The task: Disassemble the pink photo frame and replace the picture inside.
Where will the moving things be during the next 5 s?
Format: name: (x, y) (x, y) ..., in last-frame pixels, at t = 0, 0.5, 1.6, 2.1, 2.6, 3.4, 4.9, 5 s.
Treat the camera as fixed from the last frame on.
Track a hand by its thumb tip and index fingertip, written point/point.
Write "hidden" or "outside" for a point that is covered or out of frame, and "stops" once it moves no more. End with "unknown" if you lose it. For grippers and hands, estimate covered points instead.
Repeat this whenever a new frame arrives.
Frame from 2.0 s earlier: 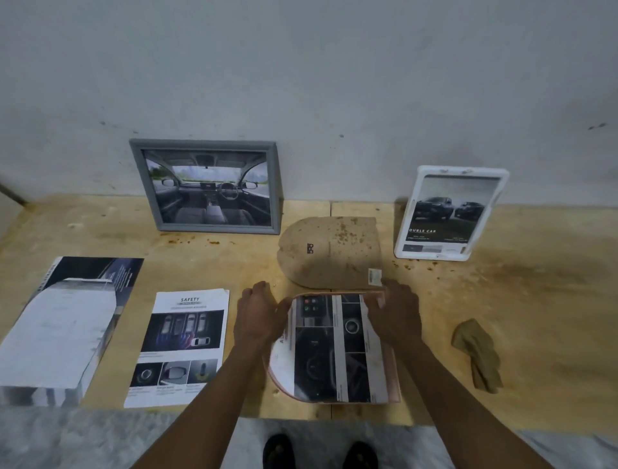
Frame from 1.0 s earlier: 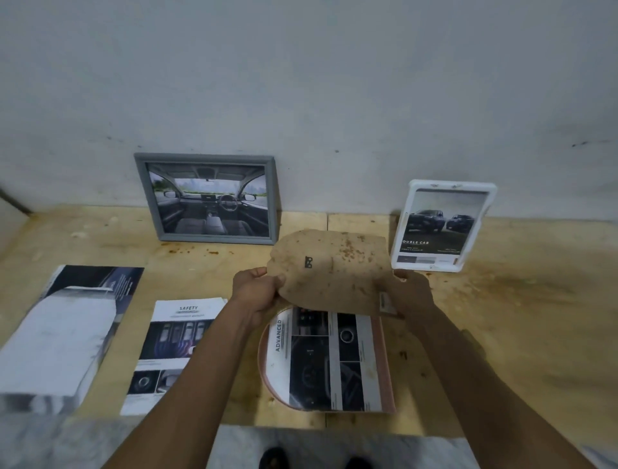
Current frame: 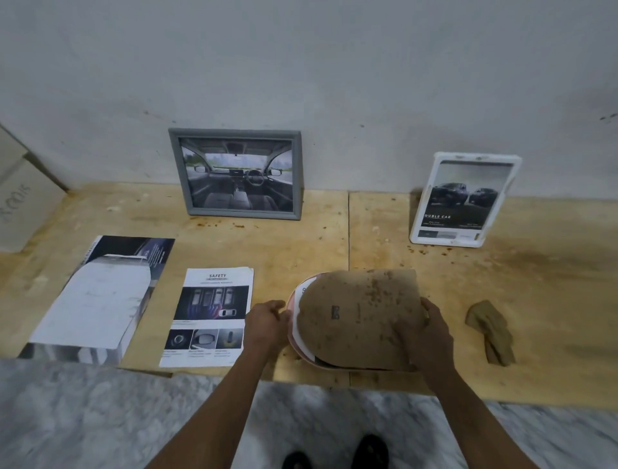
pink arched photo frame: (343, 327) (346, 323) (349, 324) (346, 322) (346, 319) (345, 319) (374, 257) (367, 257)
brown arched backing board: (359, 320) (349, 321) (353, 321) (349, 320) (348, 317) (346, 319) hidden hidden
left hand: (288, 311)/(284, 305) (288, 313)/(290, 311) (350, 322)/(326, 285) (347, 321)/(326, 286) (340, 342)/(308, 287) (305, 314)/(294, 301) (304, 248)/(287, 246) (318, 279)/(292, 262)
right hand: (400, 322)/(420, 297) (385, 322)/(409, 302) (373, 311)/(386, 283) (360, 339)/(375, 309) (352, 336)/(363, 306) (364, 347)/(367, 324) (415, 292)/(421, 269) (413, 294)/(417, 269)

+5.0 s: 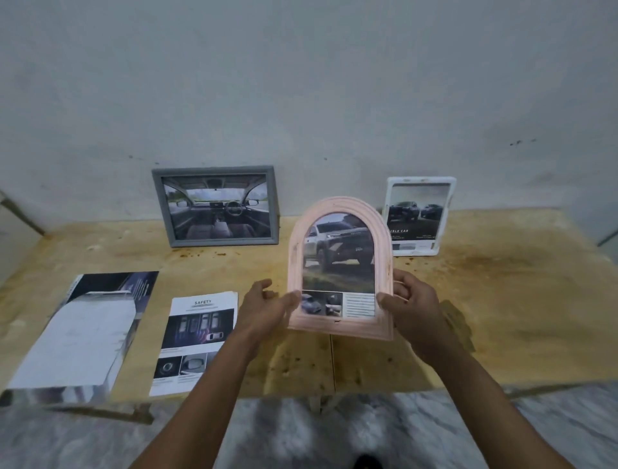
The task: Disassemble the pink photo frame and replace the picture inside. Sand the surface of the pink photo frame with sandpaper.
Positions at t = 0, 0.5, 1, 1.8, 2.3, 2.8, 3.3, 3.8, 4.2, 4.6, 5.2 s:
pink arched photo frame: (340, 270) (329, 305) (333, 327) stops
brown sandpaper: (458, 325) (458, 325) (458, 325) (451, 318) (438, 311) (370, 300) (300, 318) (291, 322) (288, 314) (292, 295) (290, 302)
left hand: (297, 290)/(273, 279) (301, 335)/(283, 327) (312, 351)/(295, 342) (307, 352)/(289, 336) (306, 347)/(289, 334) (301, 336)/(288, 340) (282, 343)/(263, 334) (279, 350)/(261, 337) (284, 348)/(266, 329) (284, 344)/(268, 327) (289, 322)/(275, 307)
right hand: (378, 294)/(379, 274) (362, 321)/(364, 304) (362, 340)/(371, 322) (428, 325)/(430, 314) (453, 323)/(453, 322) (373, 296)/(376, 311) (302, 311)/(304, 310) (297, 337)/(289, 332) (288, 322)/(281, 318) (297, 300)/(294, 301) (291, 307)/(290, 306)

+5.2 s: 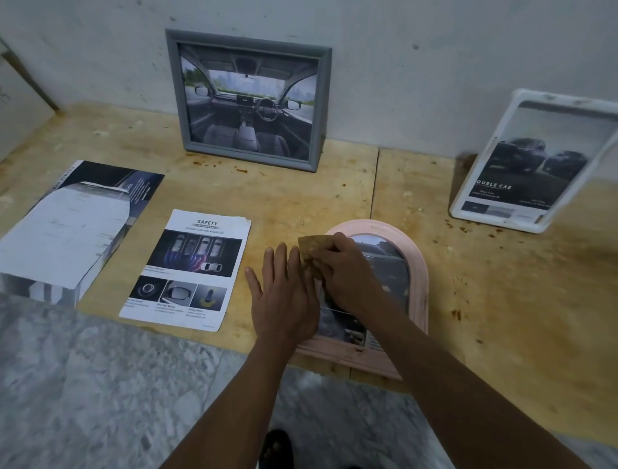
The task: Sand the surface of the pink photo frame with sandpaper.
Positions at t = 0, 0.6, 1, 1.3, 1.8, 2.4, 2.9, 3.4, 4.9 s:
brown sandpaper: (315, 249) (341, 224) (329, 229) (357, 223) (404, 236) (430, 279) (429, 322) (431, 366) (432, 333)
left hand: (308, 274)/(295, 250) (314, 276)/(314, 244) stops
right hand: (315, 255)/(314, 254) (351, 234)/(348, 238) (345, 242)/(330, 235) (370, 250)/(353, 225) (408, 269)/(403, 239) (419, 298)/(412, 269) (417, 356)/(407, 325) (417, 407)/(404, 358) (416, 359)/(418, 332)

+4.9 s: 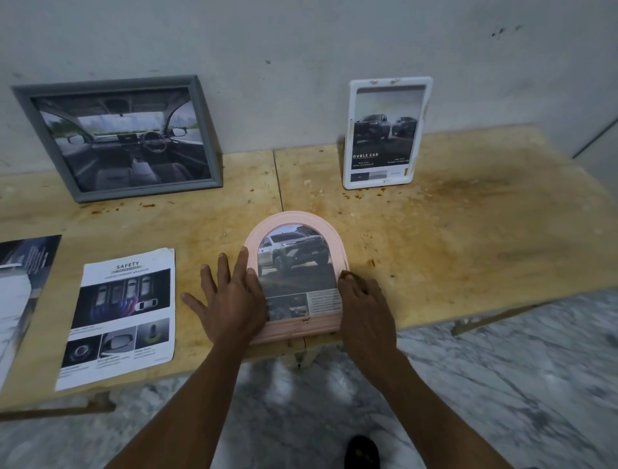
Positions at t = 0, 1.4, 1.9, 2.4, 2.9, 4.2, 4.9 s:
brown sandpaper: (355, 282) (302, 324) (281, 324) (274, 323) (325, 318) (254, 328) (254, 259)
left hand: (249, 269)/(240, 248) (250, 269)/(244, 242) (252, 269)/(246, 244) (249, 269)/(245, 244) (251, 269)/(246, 243) (240, 266)/(245, 243) (229, 263)/(234, 237)
right hand: (350, 308)/(346, 286) (279, 370)/(278, 316) (264, 366)/(248, 323) (272, 358)/(246, 333) (327, 333)/(318, 323) (249, 360)/(238, 329) (244, 282)/(235, 265)

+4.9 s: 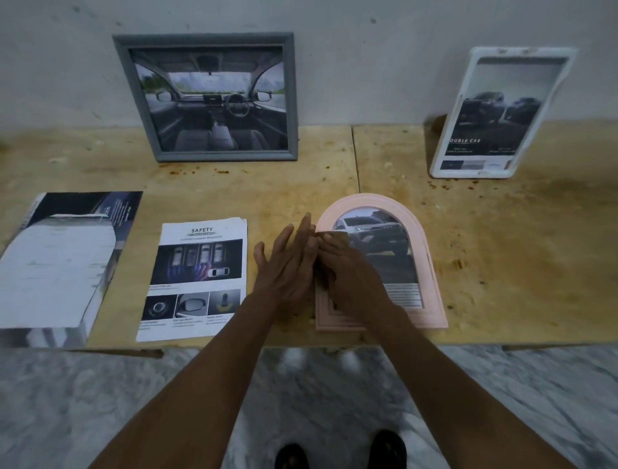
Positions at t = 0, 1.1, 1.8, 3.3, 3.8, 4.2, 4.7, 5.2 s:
brown sandpaper: (331, 242) (351, 223) (386, 246) (410, 237) (418, 289) (461, 261) (478, 251) (476, 266)
left hand: (311, 243)/(314, 215) (324, 259)/(316, 231) (322, 259)/(315, 231) (324, 259)/(314, 233) (326, 260)/(314, 234) (327, 260)/(314, 233) (327, 260)/(316, 233) (326, 255)/(318, 248)
right hand: (318, 265)/(309, 245) (356, 253)/(344, 224) (398, 271)/(378, 253) (417, 257)/(410, 245) (444, 311)/(421, 296) (509, 278)/(482, 260) (479, 276)/(465, 261) (424, 278)/(426, 272)

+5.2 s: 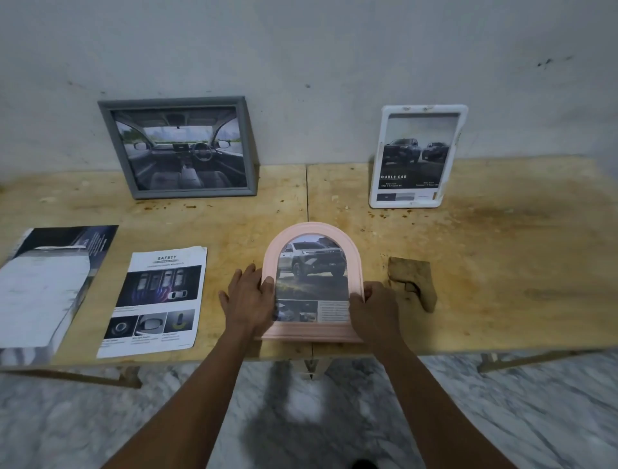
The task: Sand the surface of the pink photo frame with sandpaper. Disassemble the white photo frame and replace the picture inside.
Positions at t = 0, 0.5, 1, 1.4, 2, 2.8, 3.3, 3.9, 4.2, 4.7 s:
pink arched photo frame: (312, 283) (328, 265) (324, 194) (309, 153) (312, 143) stops
white photo frame: (416, 157) (416, 157) (416, 157) (416, 157) (416, 157) (416, 157) (415, 157) (409, 159) (368, 169) (317, 255)
left hand: (269, 277)/(267, 272) (278, 268)/(264, 255) (275, 219)/(252, 196) (268, 168)/(252, 148) (279, 157)/(269, 143) (291, 179)/(274, 166) (395, 168)/(374, 156) (384, 165)/(378, 155) (337, 190)/(326, 169) (242, 232)/(251, 248)
right hand: (353, 295)/(358, 290) (378, 281)/(389, 262) (376, 217)/(390, 177) (347, 172)/(365, 153) (346, 156)/(350, 149) (352, 166)/(354, 157) (443, 172)/(470, 156) (452, 160)/(446, 150) (418, 171)/(406, 153) (325, 287)/(319, 263)

